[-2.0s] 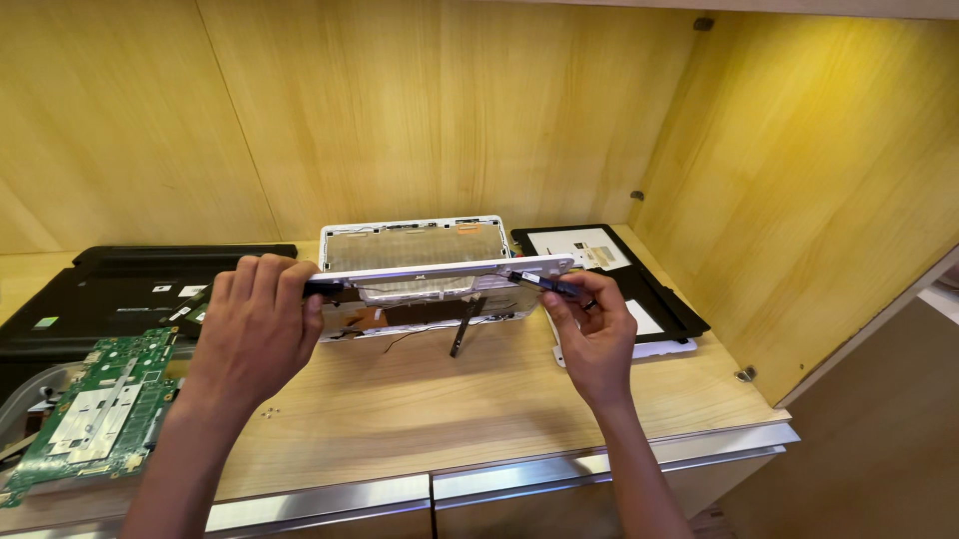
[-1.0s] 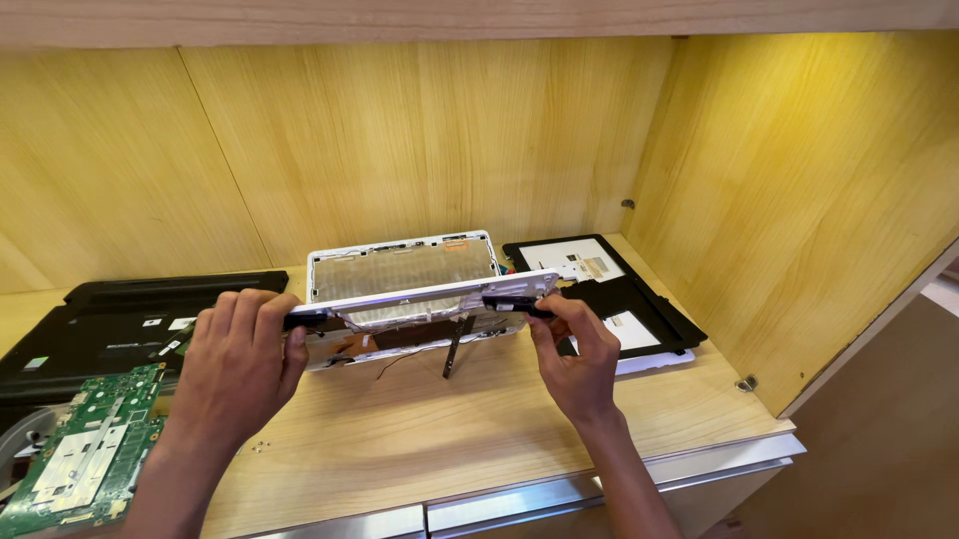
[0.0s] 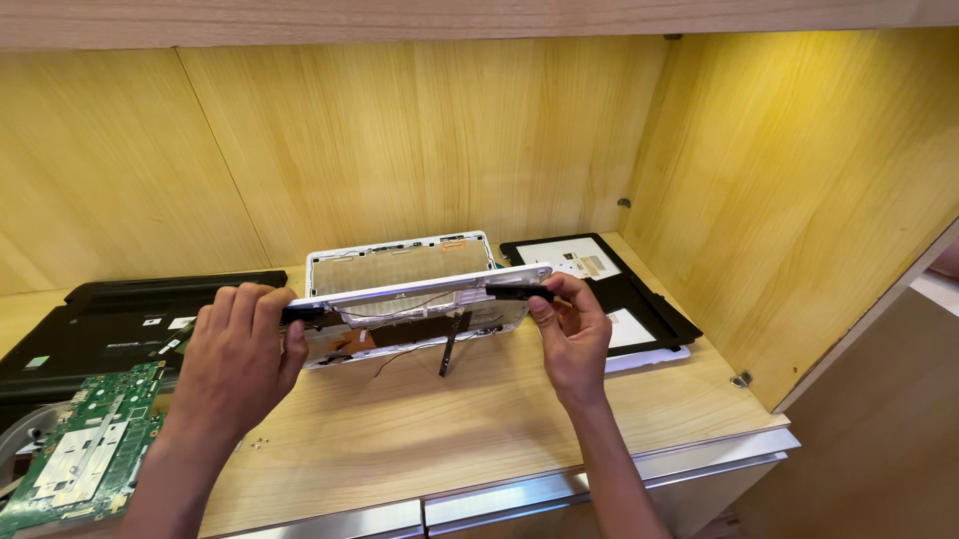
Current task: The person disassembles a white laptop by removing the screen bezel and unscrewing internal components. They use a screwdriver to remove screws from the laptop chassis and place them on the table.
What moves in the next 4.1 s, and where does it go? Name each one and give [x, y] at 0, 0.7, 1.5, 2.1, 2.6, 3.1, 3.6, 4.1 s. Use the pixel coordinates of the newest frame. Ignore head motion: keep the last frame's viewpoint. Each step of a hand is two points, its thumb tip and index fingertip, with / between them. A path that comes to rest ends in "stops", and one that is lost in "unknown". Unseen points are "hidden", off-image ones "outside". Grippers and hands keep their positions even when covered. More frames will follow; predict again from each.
black speaker module: [518, 292] [517, 278] [513, 278] [511, 272] [512, 263] stops
left hand: [295, 323]/[288, 300] [298, 322]/[289, 296] [298, 320]/[290, 296] [287, 317]/[266, 287] [294, 308]/[265, 270] [304, 314]/[296, 299] [303, 308]/[291, 306] [292, 310]/[273, 292]
right hand: [532, 299]/[544, 287] [534, 283]/[548, 275] [531, 281]/[542, 277] [525, 269]/[529, 266] [532, 259]/[531, 252] [537, 260]/[537, 251] stops

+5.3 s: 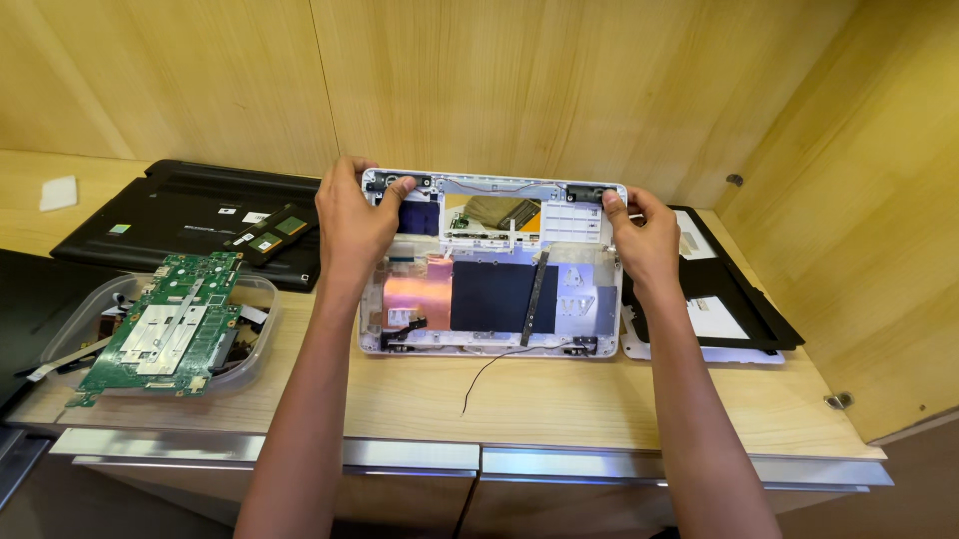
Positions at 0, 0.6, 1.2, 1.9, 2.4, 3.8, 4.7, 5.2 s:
white laptop chassis: [491, 266] [484, 327] [488, 347] [492, 351] [491, 329] [490, 398] [474, 381] [496, 365]
black speaker module: [590, 193] [563, 257] [558, 271] [557, 272] [571, 228] hidden [398, 424] [398, 424]
left hand: [410, 179]/[374, 171] [408, 244]/[375, 244] [406, 267]/[380, 267] [404, 270]/[372, 272] [389, 246]/[353, 246] [624, 523]/[609, 506] [402, 501]/[374, 463] [396, 445]/[386, 412]
right hand: [609, 191]/[611, 191] [585, 254]/[591, 264] [585, 266]/[594, 270] [573, 269]/[593, 274] [587, 217]/[583, 220] [325, 494]/[299, 501] [558, 467]/[539, 424] [583, 438]/[559, 400]

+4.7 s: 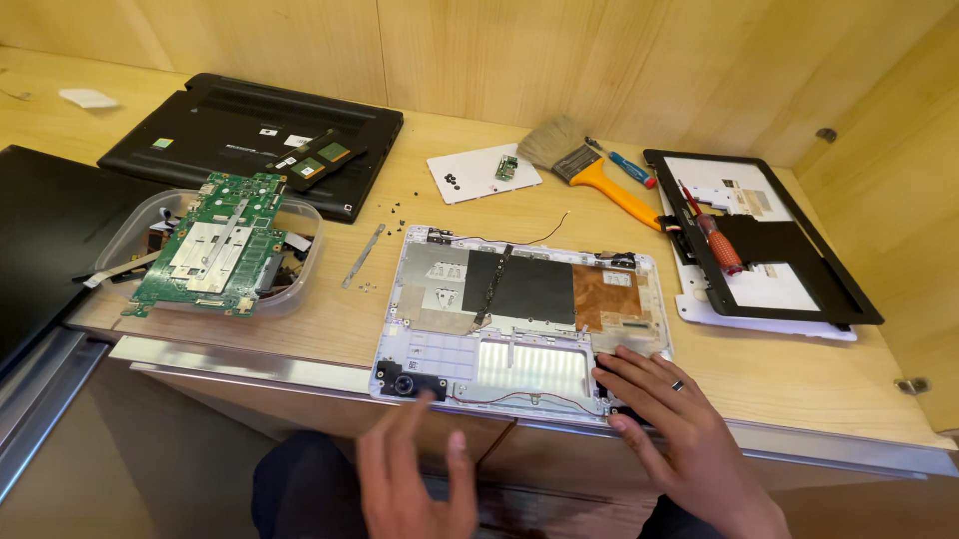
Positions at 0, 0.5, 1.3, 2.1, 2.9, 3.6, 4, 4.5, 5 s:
white laptop chassis: [524, 325] [548, 311] stops
red-handled screwdriver: [712, 235] [712, 235] hidden [716, 228] [603, 318] [629, 195] [660, 196] [662, 195] [629, 219]
left hand: [455, 434]/[428, 395] [448, 380]/[440, 347] [421, 304]/[428, 298] [402, 295]/[410, 296] [407, 317]/[430, 310] [382, 236]/[389, 227] [394, 193]/[398, 203] [449, 187]/[451, 186] [515, 165]/[528, 176]
right hand: [611, 418]/[595, 374] [639, 391]/[616, 351] [664, 166]/[659, 155] [715, 221]/[743, 228] [596, 332]/[593, 308] [628, 211]/[650, 197] [658, 206]/[677, 185] [665, 212]/[676, 191] [629, 226]/[628, 204]

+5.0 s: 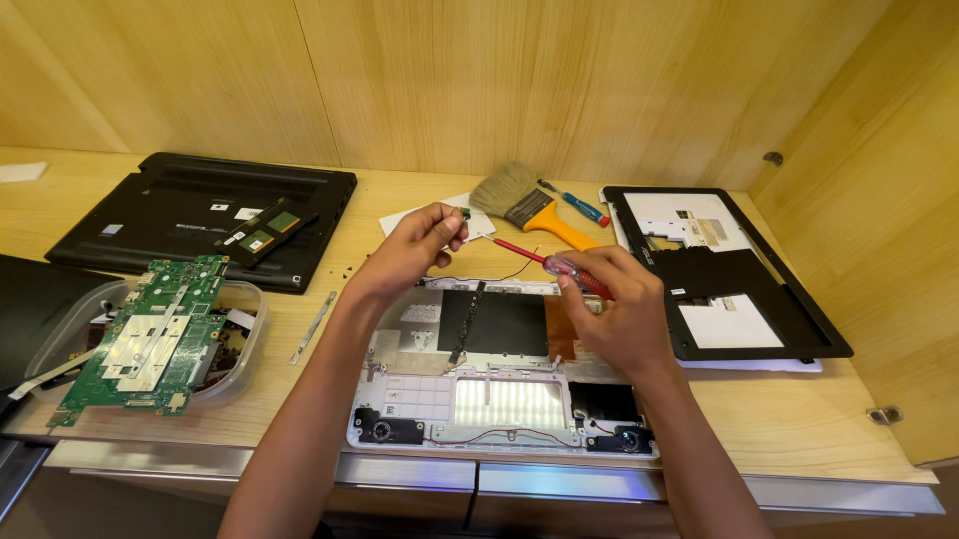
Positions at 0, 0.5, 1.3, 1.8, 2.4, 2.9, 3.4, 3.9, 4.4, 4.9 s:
red-handled screwdriver: [563, 268] [558, 269] [550, 264] [559, 280] [533, 324] [558, 321] [735, 346] [745, 402] [674, 397] [662, 397]
tiny black screw: hidden [479, 234] [477, 235] [470, 245] [431, 323] [462, 359] [616, 398] [642, 439] [587, 439] hidden
left hand: [452, 221]/[466, 229] [466, 228]/[479, 238] [459, 225]/[473, 229] [424, 231]/[428, 232] [427, 234]/[431, 238] [433, 240]/[435, 247] [518, 317]/[520, 310] [589, 452]/[598, 425] [567, 452]/[583, 436] [567, 450]/[587, 432]
right hand: [561, 277]/[557, 255] [557, 278]/[555, 256] [560, 278]/[553, 255] [557, 295]/[578, 274] [538, 339]/[576, 280] [576, 318]/[589, 277] [762, 329]/[773, 300] [753, 393]/[770, 364] [671, 402]/[692, 363] [653, 401]/[673, 361]

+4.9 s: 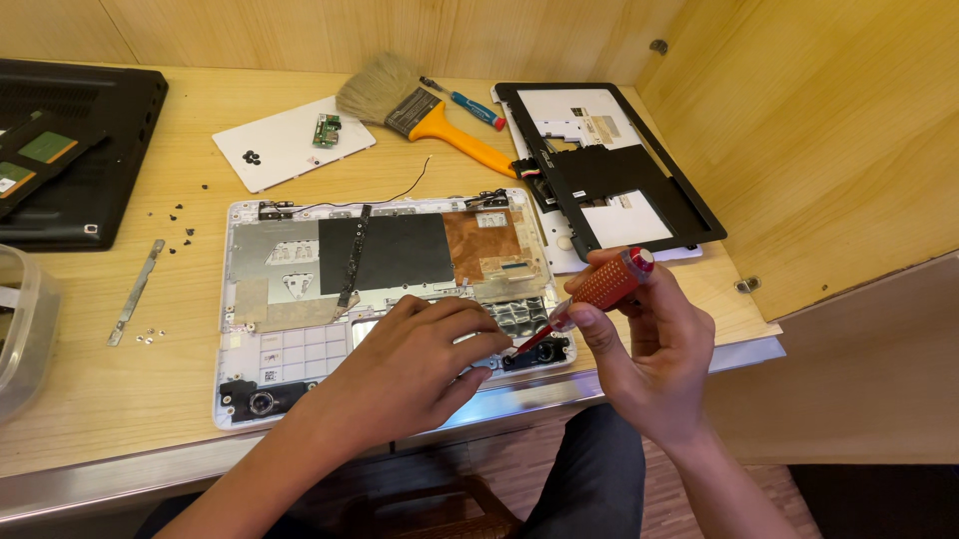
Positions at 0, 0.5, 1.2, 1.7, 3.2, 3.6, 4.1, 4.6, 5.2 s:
red-handled screwdriver: [584, 301] [572, 307] [571, 317] [572, 302] [576, 307] [580, 324] stops
left hand: [488, 372]/[507, 349] [487, 369]/[488, 368] [485, 372]/[496, 364] [528, 346]/[532, 332] [505, 357]/[516, 358] [507, 360]/[523, 347] [508, 355]/[517, 355] stops
right hand: [577, 307]/[593, 261] [559, 321]/[579, 273] [545, 326]/[571, 310] [535, 328]/[587, 212] [535, 305]/[626, 300] [568, 307]/[664, 302] [580, 302]/[666, 299] [592, 298]/[665, 301] [617, 312]/[615, 313]

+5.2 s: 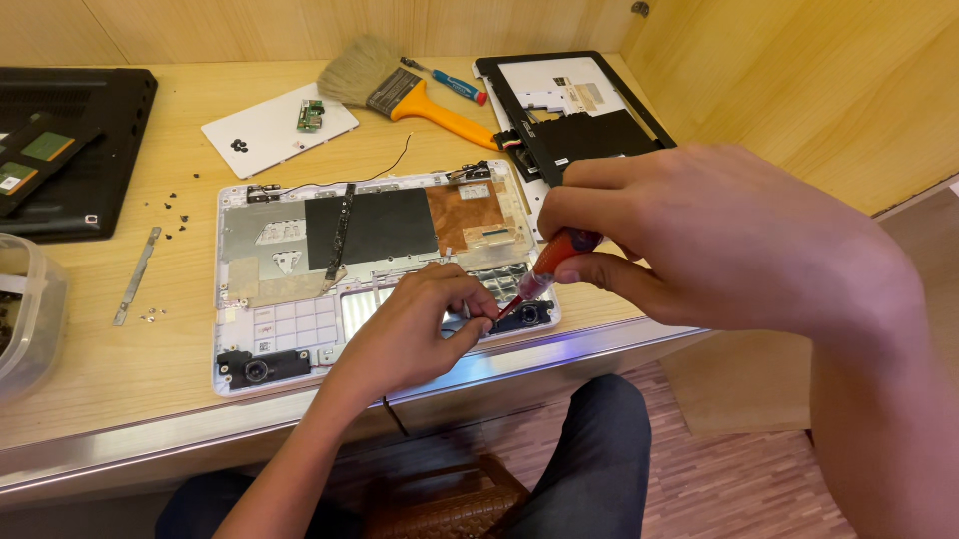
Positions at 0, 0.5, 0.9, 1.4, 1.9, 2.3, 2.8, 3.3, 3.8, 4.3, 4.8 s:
red-handled screwdriver: [542, 273] [521, 280] [518, 283] [509, 272] [498, 300] [494, 287] [488, 270] [502, 286] [496, 282] [504, 270] [513, 264]
left hand: [486, 322]/[494, 321] [486, 323]/[494, 324] [489, 324]/[490, 325] [490, 324]/[493, 316] [498, 333]/[492, 320] [485, 328]/[487, 319] [495, 311]/[497, 305] [505, 310]/[508, 292] [502, 299]/[498, 283] [500, 294]/[507, 288] [487, 303]/[492, 263]
right hand: [572, 261]/[573, 264] [531, 307]/[514, 236] [547, 282]/[541, 266] [487, 285]/[535, 247] [489, 258]/[524, 225] [453, 286]/[519, 241] [576, 243]/[492, 252] [574, 274]/[470, 251] [563, 266]/[451, 215] [587, 250]/[518, 255] [543, 273]/[501, 223]

